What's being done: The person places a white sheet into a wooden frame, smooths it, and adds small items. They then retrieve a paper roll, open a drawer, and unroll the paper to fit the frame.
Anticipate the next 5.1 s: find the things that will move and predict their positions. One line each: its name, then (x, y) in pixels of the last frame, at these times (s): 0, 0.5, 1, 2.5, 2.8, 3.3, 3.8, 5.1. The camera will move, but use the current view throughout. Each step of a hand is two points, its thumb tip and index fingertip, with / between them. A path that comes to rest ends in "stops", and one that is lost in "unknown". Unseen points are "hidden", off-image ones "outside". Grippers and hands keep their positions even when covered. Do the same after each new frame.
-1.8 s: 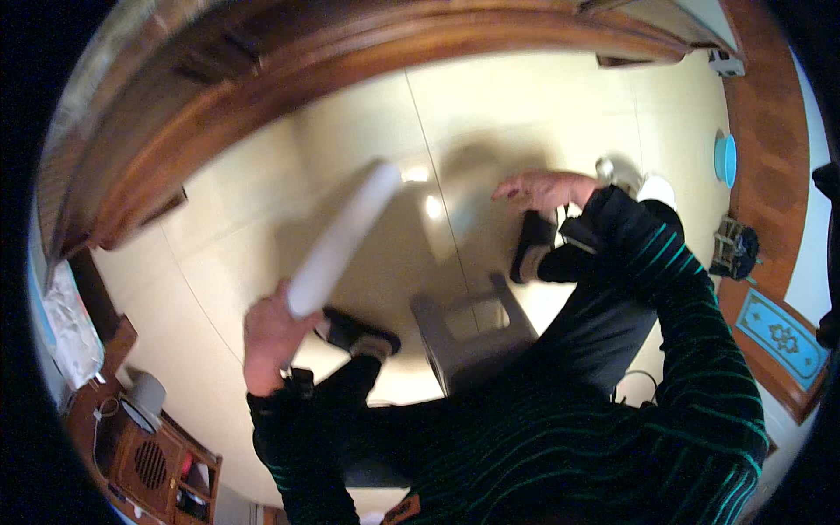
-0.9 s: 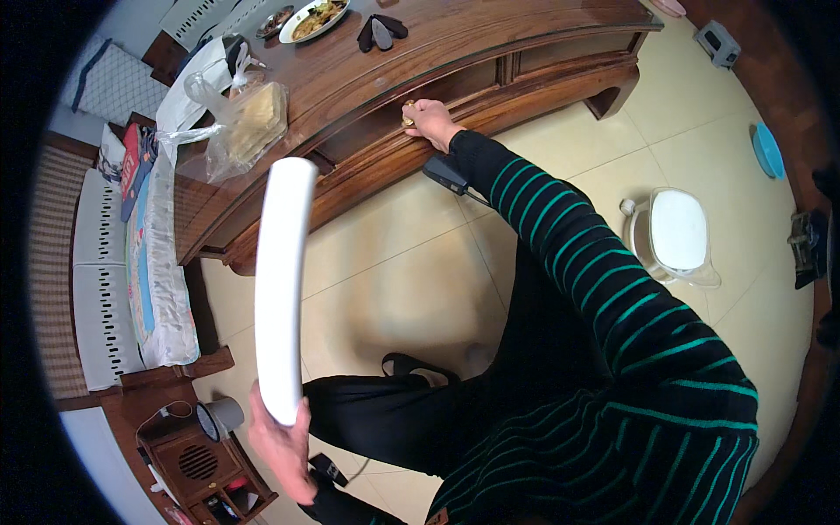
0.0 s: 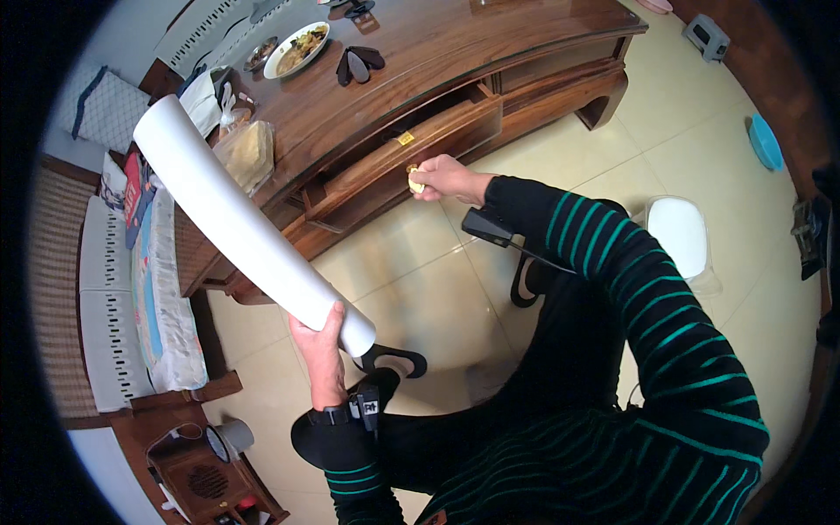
rolled white paper calendar: (243, 234) (274, 260) (266, 237) (279, 315) (261, 405) (339, 478) (324, 507) (262, 408)
wooden drawer: (400, 157) (407, 156) (410, 157) (423, 213) (400, 263) (384, 298) (338, 329) (343, 314)
left hand: (340, 307)/(314, 294) (351, 267)/(322, 255) (346, 235)/(331, 231) (401, 345)/(379, 335) (391, 397)/(368, 388) (413, 421)/(360, 421) (378, 451)/(362, 459) (298, 407)/(296, 406)
right hand: (409, 176)/(417, 187) (498, 81)/(518, 92) (478, 97)/(492, 99) (553, 193)/(549, 204) (546, 221)/(546, 232) (522, 213)/(514, 207) (416, 264)/(397, 258) (369, 260)/(375, 257)

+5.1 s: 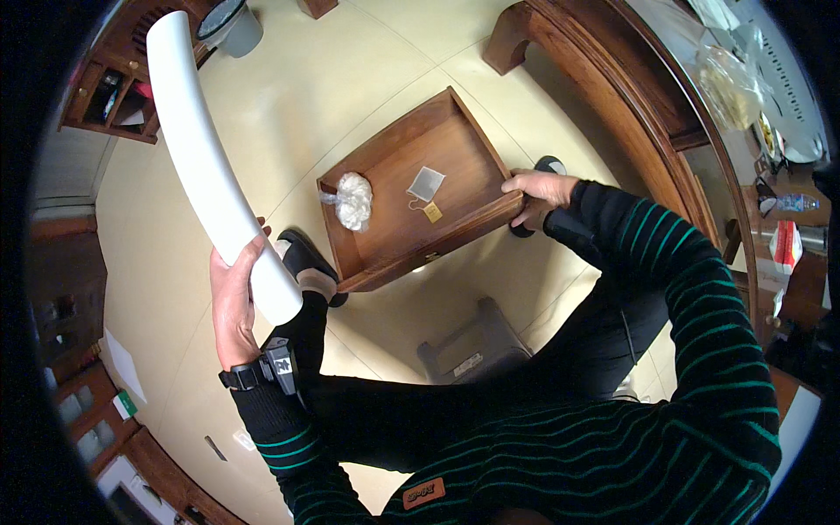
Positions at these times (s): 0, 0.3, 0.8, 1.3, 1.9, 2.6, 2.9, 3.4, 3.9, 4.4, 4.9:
rolled white paper calendar: (207, 177) (205, 175) (206, 207) (212, 226) (217, 222) (230, 227) (232, 245) (192, 258) (202, 261) (211, 257) (204, 248)
wooden drawer: (417, 190) (410, 194) (407, 190) (409, 195) (408, 197) (393, 234) (393, 234) (393, 234) (418, 201) (419, 199) (409, 165)
left hand: (256, 239)/(249, 219) (255, 233)/(241, 222) (257, 252)/(237, 241) (261, 267)/(239, 258) (267, 261)/(244, 252) (253, 236)/(247, 230) (230, 230)/(230, 219) (190, 243)/(187, 238) (199, 244)/(196, 240) (212, 242)/(206, 237) (217, 241)/(211, 236)
right hand: (502, 189)/(499, 188) (490, 166)/(492, 179) (491, 156)/(476, 143) (486, 166)/(467, 152) (484, 163)/(468, 155) outside (275, 246)/(266, 263) (358, 182)/(365, 173) (462, 237)/(469, 232) (466, 228)/(467, 226) (472, 133)/(475, 134)

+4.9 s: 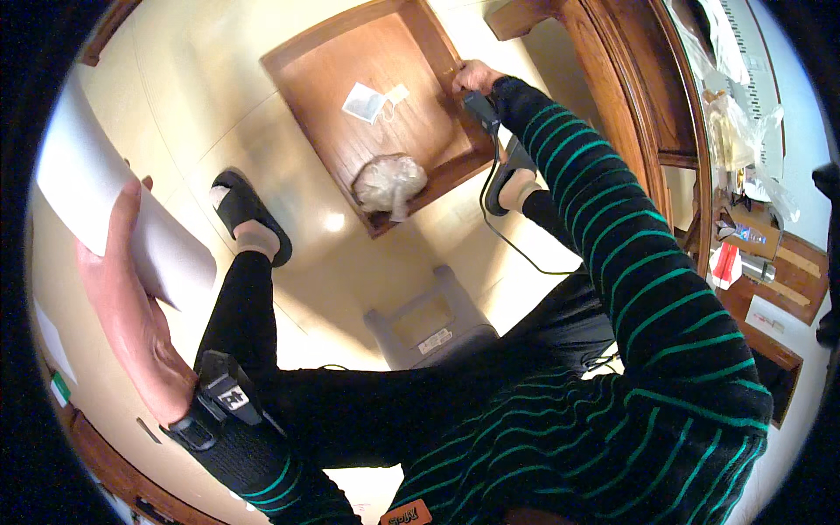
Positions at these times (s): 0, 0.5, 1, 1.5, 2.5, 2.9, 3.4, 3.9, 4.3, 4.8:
rolled white paper calendar: (105, 197) (137, 217) (158, 203) (153, 196) (132, 144) (115, 84) (126, 17) hidden (341, 19) (560, 247)
wooden drawer: (378, 112) (382, 146) (356, 163) (362, 140) stops
small plastic bag of white items: (388, 182) (388, 182) (388, 182) (388, 182) (393, 140) (458, 190) (740, 342) (720, 321) (720, 306) (720, 306)
tea bag with yellow tag: (364, 102) (364, 102) (364, 102) (364, 102) (353, 168) (510, 193) (730, 266) (690, 314) hidden hidden
left hand: (123, 182)/(118, 178) (149, 181)/(119, 173) (175, 174)/(137, 168) (171, 166)/(130, 159) (188, 169)/(163, 151) (179, 155)/(168, 135) (215, 163)/(202, 153) (227, 364)/(184, 291) (419, 325)/(342, 263) (558, 332)/(532, 298)
right hand: (451, 89)/(454, 91) (402, 82)/(383, 76) (343, 91)/(337, 87) (357, 80)/(351, 52) (353, 154)/(346, 148) (389, 157)/(393, 146) (739, 286)/(735, 279) (718, 323)/(716, 327) (715, 316)/(707, 321) (704, 291)/(692, 260)

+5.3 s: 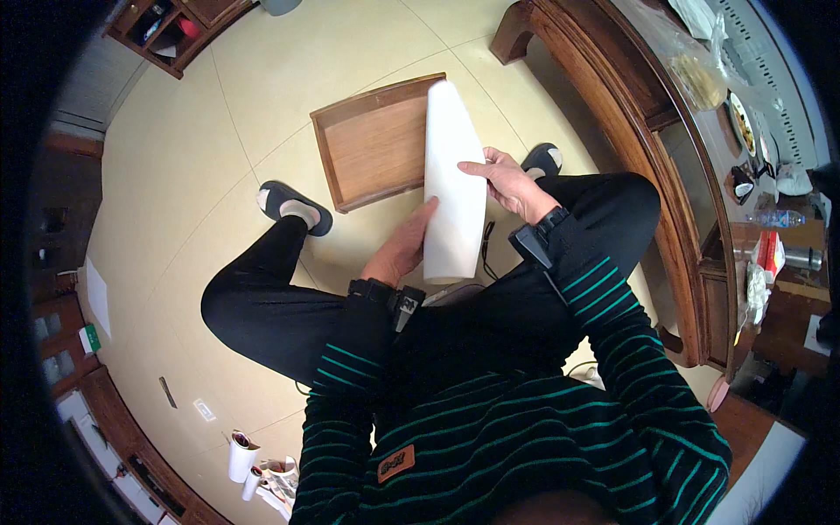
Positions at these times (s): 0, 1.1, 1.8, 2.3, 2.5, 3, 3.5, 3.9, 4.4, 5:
rolled white paper calendar: (454, 181) (446, 171) (440, 163) (455, 163) (448, 157) (456, 151) (460, 126) (451, 152) (410, 161) (409, 159)
left hand: (442, 200)/(453, 201) (406, 197)/(415, 192) (373, 203)/(376, 187) (380, 193)/(403, 193) (378, 192)/(394, 184) (372, 200)/(422, 221) (379, 196)/(405, 207) (356, 172)/(359, 177) (329, 179)/(330, 175) (333, 182)/(326, 170)
right hand: (462, 163)/(463, 158) (495, 156)/(490, 134) (501, 150)/(501, 124) (492, 150)/(510, 135) (481, 147)/(486, 137) (470, 140)/(467, 127) (459, 145)/(453, 133) (449, 165)/(442, 161) (500, 134)/(497, 136) (481, 145)/(482, 128)

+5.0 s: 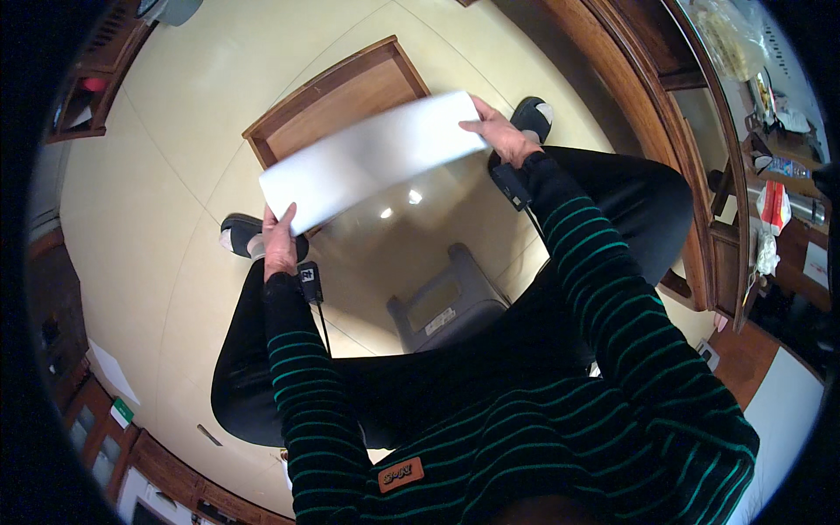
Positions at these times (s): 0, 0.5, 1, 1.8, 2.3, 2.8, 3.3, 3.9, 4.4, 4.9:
rolled white paper calendar: (374, 157) (359, 153) (361, 162) (360, 155) (326, 133) (347, 117) (376, 96) (380, 83) (348, 85) (313, 114)
left hand: (294, 206)/(283, 191) (293, 208)/(283, 212) (298, 216)/(289, 227) (291, 211)/(285, 210) (225, 159)/(228, 152) (254, 153)/(250, 141) (324, 103)/(295, 78) (290, 155)/(197, 156) (195, 191)/(128, 208) (131, 234)/(123, 222)
right hand: (458, 123)/(456, 98) (450, 123)/(456, 108) (449, 116)/(460, 117) (448, 136)/(449, 130) (432, 98)/(453, 32) (397, 149)/(382, 79) (442, 56)/(431, 58) (496, 30)/(457, 31) (515, 20)/(486, 19) (491, 20)/(479, 22)

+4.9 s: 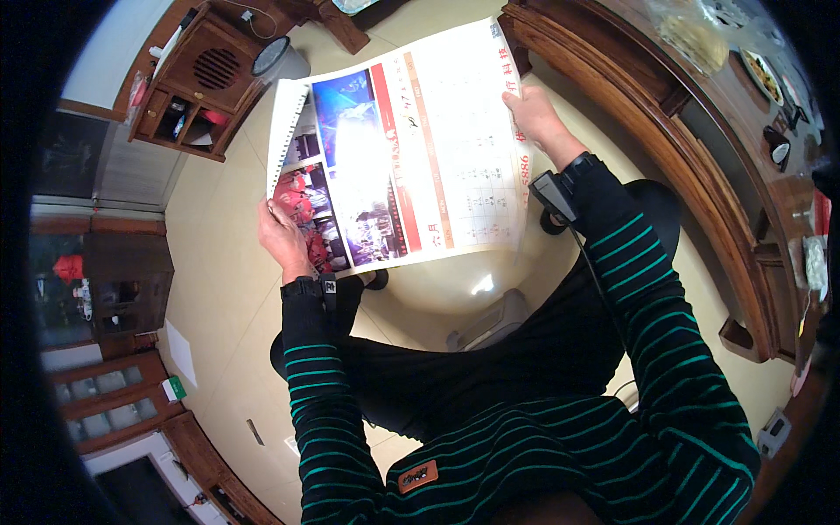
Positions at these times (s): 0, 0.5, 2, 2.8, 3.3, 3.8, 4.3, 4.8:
rolled white paper calendar: (400, 155) (401, 180) (432, 203) (445, 158) (420, 209) (466, 231) (437, 203) (448, 185)
left hand: (274, 204)/(270, 197) (296, 180)/(295, 187) (420, 217)/(420, 198) (439, 235)/(425, 197) (332, 232)/(358, 227) (400, 263)/(406, 265) (374, 246)/(380, 242) (366, 239)/(376, 236)
right hand: (499, 94)/(497, 97) (472, 107)/(467, 112) (447, 154)/(448, 163) (452, 143)/(451, 132) (402, 269)/(399, 262) (434, 301)/(438, 297) (547, 158)/(551, 140) (546, 165)/(548, 154)

